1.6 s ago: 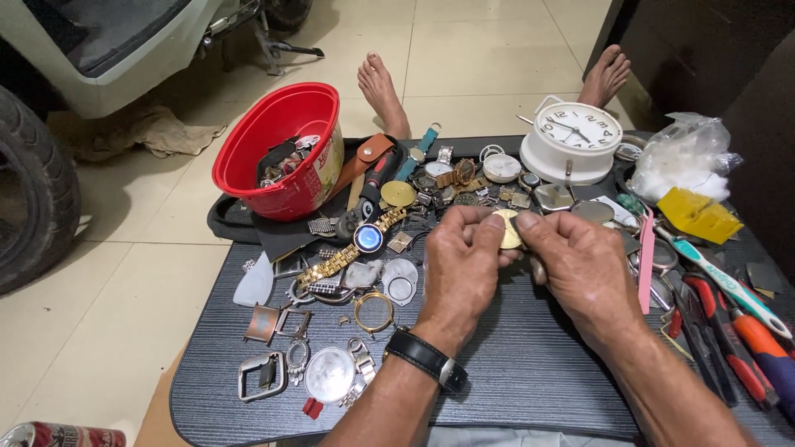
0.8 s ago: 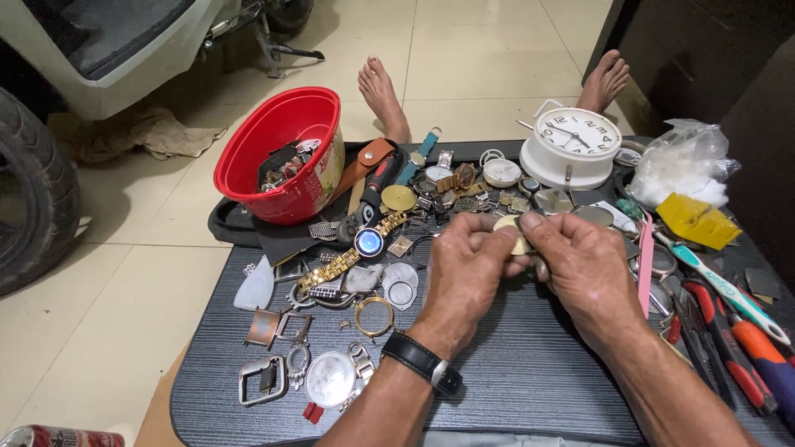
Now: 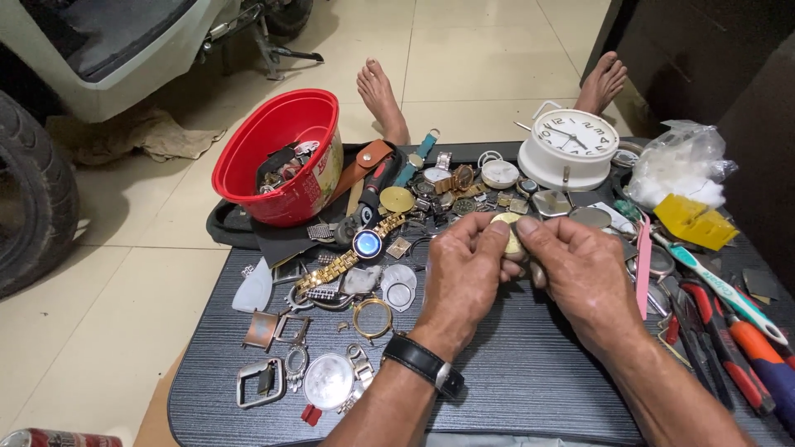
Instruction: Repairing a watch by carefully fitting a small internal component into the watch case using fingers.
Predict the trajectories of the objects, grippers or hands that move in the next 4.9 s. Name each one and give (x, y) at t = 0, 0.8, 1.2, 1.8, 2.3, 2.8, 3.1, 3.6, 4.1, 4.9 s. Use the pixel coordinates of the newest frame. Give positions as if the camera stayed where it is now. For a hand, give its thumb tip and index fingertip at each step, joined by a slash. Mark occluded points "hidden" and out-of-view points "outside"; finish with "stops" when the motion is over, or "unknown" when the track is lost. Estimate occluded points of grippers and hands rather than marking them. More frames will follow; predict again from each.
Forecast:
round gold watch dial: (508, 232) (515, 237) (516, 239) (525, 246) (519, 242) (510, 233) (512, 233) (524, 251) (520, 248) (517, 242)
left hand: (496, 226)/(508, 224) (503, 229)/(515, 229) (511, 239)/(520, 233) (516, 240)/(522, 245) (513, 238)/(520, 231) (504, 233)/(507, 227) (507, 230)/(505, 229) (520, 253)/(523, 238) (517, 246)/(516, 235) (512, 240)/(503, 219)
right hand: (521, 216)/(522, 245) (538, 221)/(551, 216) (541, 226)/(549, 222) (540, 227)/(551, 224) (538, 232)/(548, 225) (534, 240)/(542, 223) (546, 229)/(550, 224) (544, 232)/(550, 219) (539, 233)/(547, 214) (537, 236)/(546, 212)

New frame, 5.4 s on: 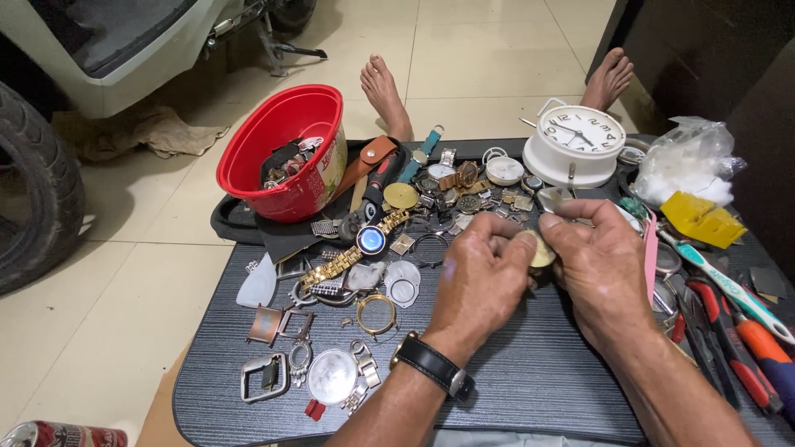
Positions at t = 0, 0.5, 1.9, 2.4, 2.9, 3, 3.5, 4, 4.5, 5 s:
round gold watch dial: (535, 248) (538, 253) (533, 248) (538, 257) (521, 242) (518, 239) (533, 248) (539, 252) (528, 245) (536, 249)
left hand: (525, 245)/(524, 240) (532, 248)/(531, 244) (522, 245)/(521, 241) (528, 257)/(528, 246) (514, 243)/(509, 223) (512, 242)/(509, 216) (524, 248)/(523, 236) (528, 251)/(531, 245) (521, 240)/(519, 234) (527, 247)/(527, 229)

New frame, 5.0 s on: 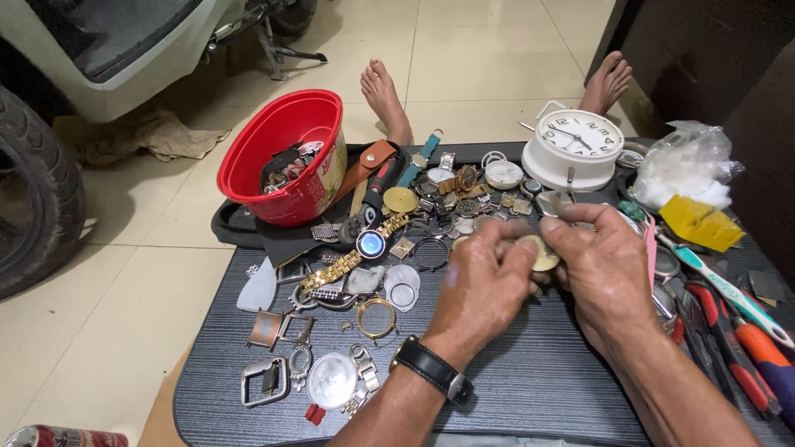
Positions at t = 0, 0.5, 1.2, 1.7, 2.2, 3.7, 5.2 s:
round gold watch dial: (538, 253) (539, 256) (531, 251) (528, 252) (525, 249) (519, 246) (533, 255)
left hand: (529, 252)/(529, 234) (527, 252)/(526, 247) (524, 249)/(524, 237) (521, 249)/(519, 239) (519, 245)/(515, 236) (512, 240)/(510, 230) (520, 251)/(523, 241)
right hand: (549, 230)/(555, 212) (550, 227)/(558, 215) (548, 234)/(557, 222) (559, 236)/(567, 219) (552, 235)/(540, 230) (543, 240)/(545, 213) (548, 238)/(555, 212)

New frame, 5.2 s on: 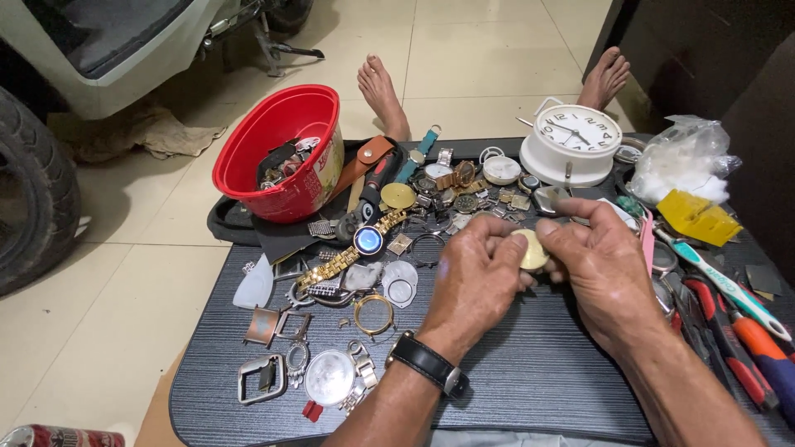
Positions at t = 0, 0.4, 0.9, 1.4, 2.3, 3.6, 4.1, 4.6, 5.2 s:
left hand: (517, 245)/(519, 236) (516, 242)/(512, 232) (515, 239)/(513, 228) (524, 244)/(525, 240) (515, 240)/(516, 229) (516, 242)/(517, 232) (521, 244)/(528, 241) (523, 245)/(530, 244) (517, 239)/(501, 207)

